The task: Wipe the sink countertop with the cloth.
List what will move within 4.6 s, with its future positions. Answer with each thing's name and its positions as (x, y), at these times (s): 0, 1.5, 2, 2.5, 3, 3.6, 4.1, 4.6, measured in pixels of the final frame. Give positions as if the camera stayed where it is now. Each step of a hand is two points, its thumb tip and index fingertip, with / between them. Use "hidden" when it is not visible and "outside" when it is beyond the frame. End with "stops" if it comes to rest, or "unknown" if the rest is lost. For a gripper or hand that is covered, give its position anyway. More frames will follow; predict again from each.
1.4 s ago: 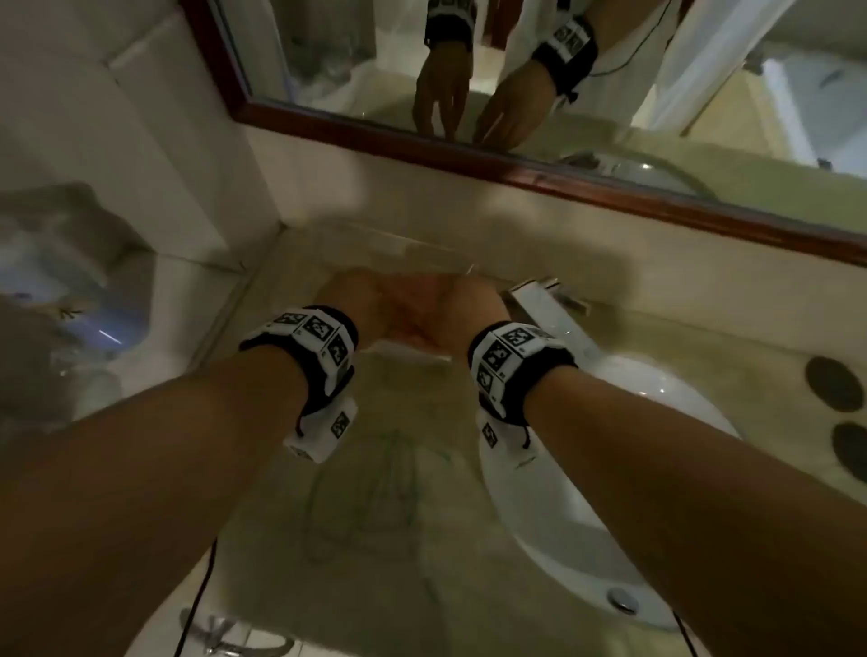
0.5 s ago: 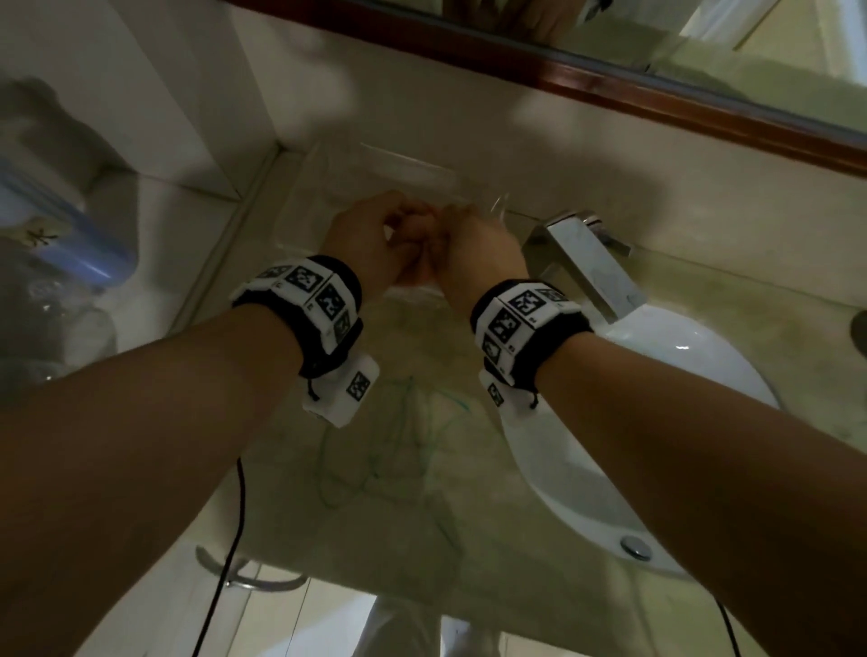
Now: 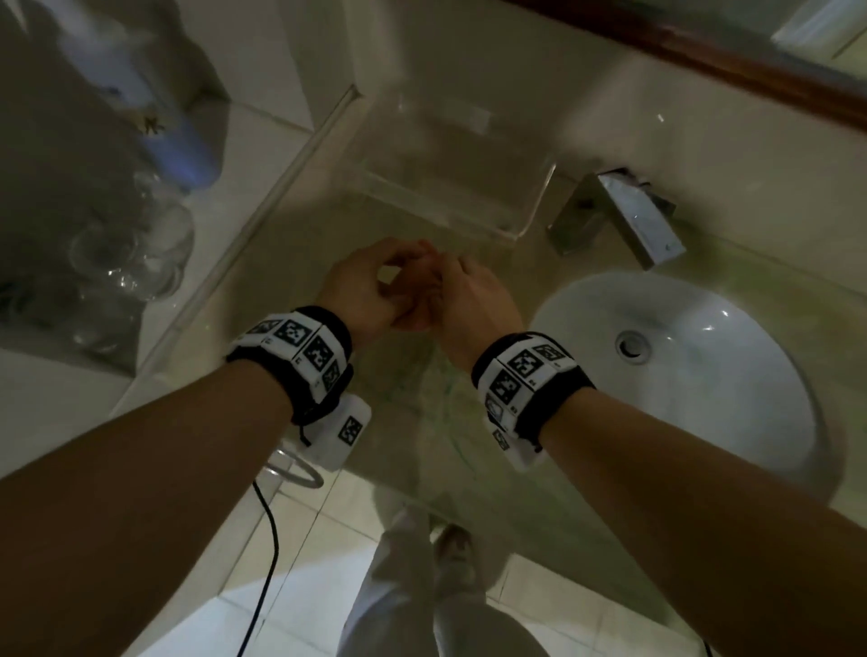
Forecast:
pink-orange cloth: (417, 287) (387, 321) (382, 392) (450, 310) (418, 423) (454, 408) (472, 440) (494, 500)
left hand: (412, 296)/(430, 250) (346, 429)/(324, 333) (343, 431)/(325, 334) (345, 433)/(328, 335) (392, 438)/(396, 360) (409, 458)/(408, 365) (404, 464)/(406, 369) (455, 503)/(472, 408)
right hand: (430, 294)/(430, 260) (391, 326)/(384, 315) (394, 415)/(382, 399) (447, 312)/(450, 308) (428, 439)/(429, 428) (451, 420)/(458, 413) (473, 451)/(468, 435) (495, 524)/(498, 508)

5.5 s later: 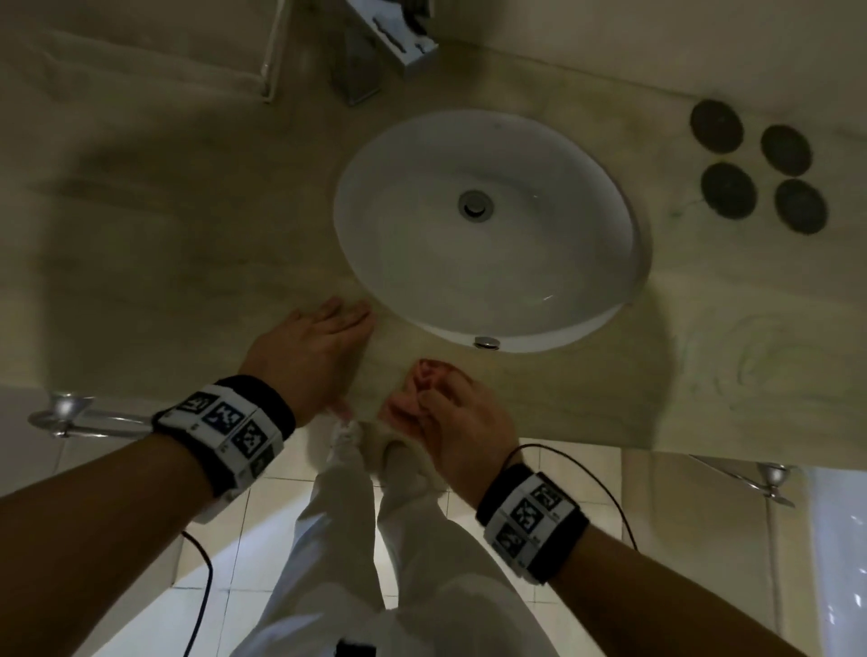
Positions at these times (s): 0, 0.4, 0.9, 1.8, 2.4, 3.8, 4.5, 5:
pink-orange cloth: (413, 397) (482, 368) (449, 398) (627, 391) (684, 331) (728, 375) (811, 345) (817, 378)
left hand: (352, 414)/(373, 313) (365, 414)/(388, 342) (390, 416)/(411, 334) (549, 434)/(568, 390) (599, 441)/(600, 386) (688, 385)/(697, 338) (711, 419)/(699, 360) (733, 422)/(725, 354)
right hand: (410, 416)/(419, 408) (488, 378)/(493, 376) (452, 410)/(460, 409) (635, 407)/(628, 398) (695, 340)/(684, 331) (718, 388)/(723, 386) (831, 347)/(812, 361) (833, 387)/(813, 378)

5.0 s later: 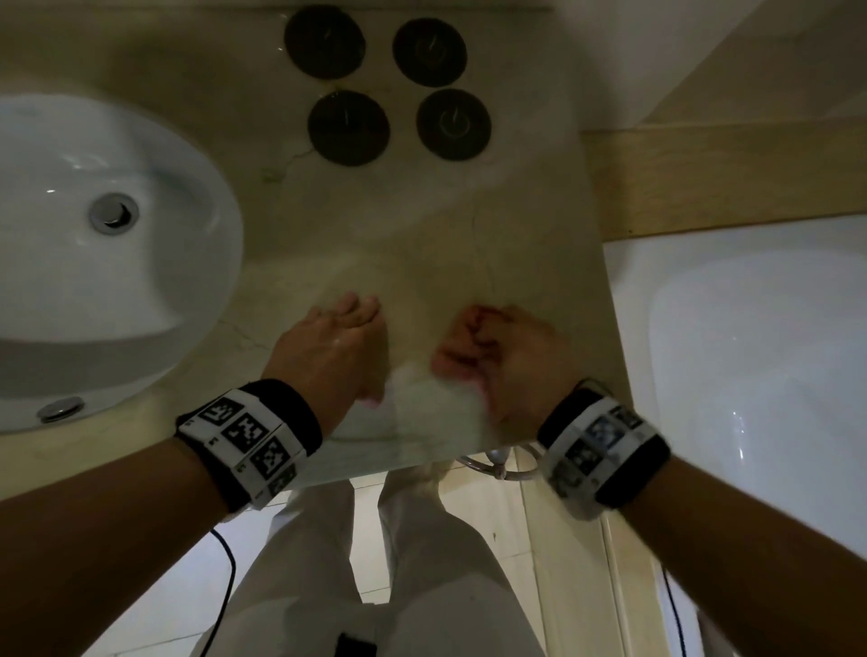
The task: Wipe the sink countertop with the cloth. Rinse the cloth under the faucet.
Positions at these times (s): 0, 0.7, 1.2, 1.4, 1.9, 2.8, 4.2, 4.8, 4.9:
pink-orange cloth: (465, 347) (487, 402) (457, 310) (383, 350) (399, 264) (24, 280) outside outside outside
left hand: (360, 431)/(363, 342) (371, 418)/(371, 323) (373, 405)/(381, 309) (368, 401)/(375, 329) (281, 400)/(297, 339) outside outside outside outside
right hand: (476, 355)/(468, 345) (503, 410)/(492, 401) (458, 303)/(468, 306) (375, 364)/(380, 343) (408, 248)/(406, 256) (37, 263)/(15, 259) outside outside outside

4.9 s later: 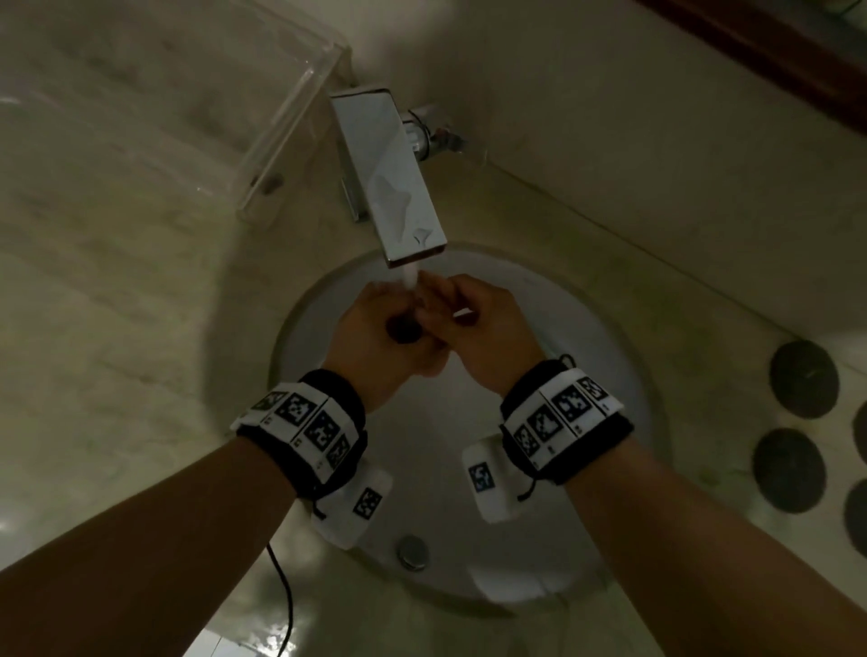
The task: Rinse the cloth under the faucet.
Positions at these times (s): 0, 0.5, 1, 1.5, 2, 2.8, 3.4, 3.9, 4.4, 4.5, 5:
pink-orange cloth: (423, 325) (427, 318) (430, 315) (435, 339) (439, 338) (427, 327) (420, 325) (428, 293) (434, 306) (430, 313) (417, 309)
left hand: (448, 339)/(440, 326) (429, 317)/(419, 309) (417, 313)/(425, 304) (432, 295)/(454, 318) (434, 284)/(443, 319) (422, 297)/(432, 308) (431, 281)/(435, 295) (445, 310)/(445, 279) (425, 299)/(419, 303) (418, 301)/(410, 316) (422, 296)/(416, 299)
right hand: (417, 310)/(425, 305) (453, 302)/(437, 283) (461, 293)/(454, 294) (437, 290)/(440, 305) (437, 310)/(437, 320) (411, 286)/(415, 281) (433, 290)/(421, 304) (405, 272)/(421, 295) (454, 278)/(442, 280) (441, 273)/(440, 292) (434, 288)/(441, 286)

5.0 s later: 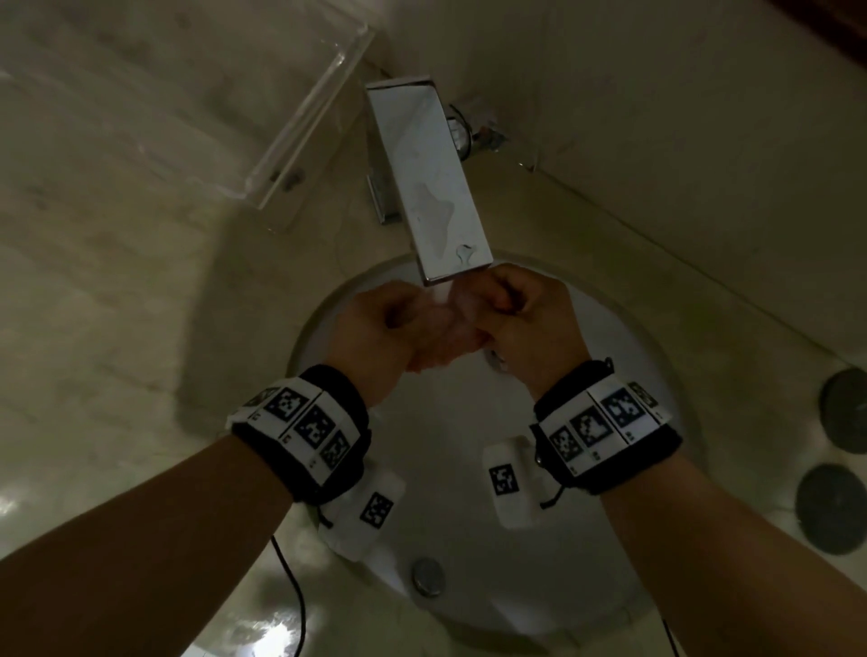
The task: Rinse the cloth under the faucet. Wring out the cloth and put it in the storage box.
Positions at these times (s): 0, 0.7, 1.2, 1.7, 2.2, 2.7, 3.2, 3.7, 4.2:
pink-orange cloth: (446, 325) (440, 350) (449, 321) (450, 321) (445, 333) (441, 324) (445, 317) (438, 314) (447, 322)
left hand: (451, 311)/(444, 313) (446, 321)/(466, 308) (441, 321)/(435, 307) (430, 314)/(442, 309) (441, 287)/(454, 295) (449, 296)/(455, 293) (454, 297)/(452, 293) (441, 296)/(442, 293) (461, 322)/(448, 295)
right hand: (465, 302)/(474, 303) (449, 315)/(465, 287) (489, 293)/(483, 289) (487, 301)/(492, 294) (432, 339)/(438, 310) (453, 314)/(462, 299) (462, 310)/(475, 285) (511, 216)/(557, 146) (501, 262)/(518, 192)

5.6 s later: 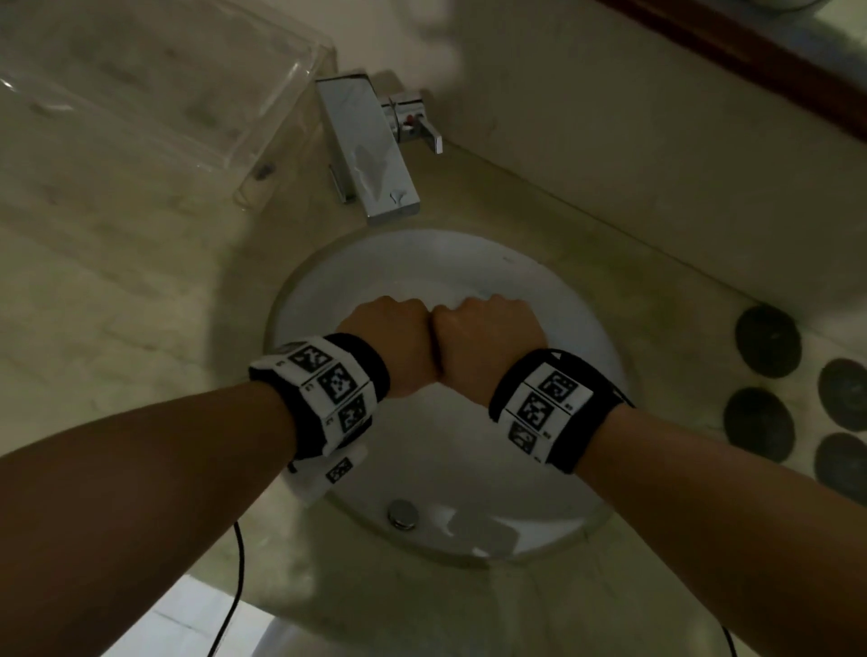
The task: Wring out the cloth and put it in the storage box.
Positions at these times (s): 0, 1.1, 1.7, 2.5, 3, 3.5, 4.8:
pink-orange cloth: (436, 344) (437, 359) (440, 361) (436, 313) (422, 304) (383, 311) (235, 213)
left hand: (429, 353)/(410, 354) (432, 383)/(415, 380) (431, 353)/(407, 360) (455, 354)/(430, 319) (407, 285)/(409, 302) (390, 317)/(374, 311) (180, 213)/(178, 180)
right hand: (445, 347)/(458, 351) (452, 363)/(450, 353) (410, 402)/(437, 392) (447, 307)/(456, 289) (421, 306)/(444, 279) (366, 339)/(395, 306) (290, 222)/(300, 212)

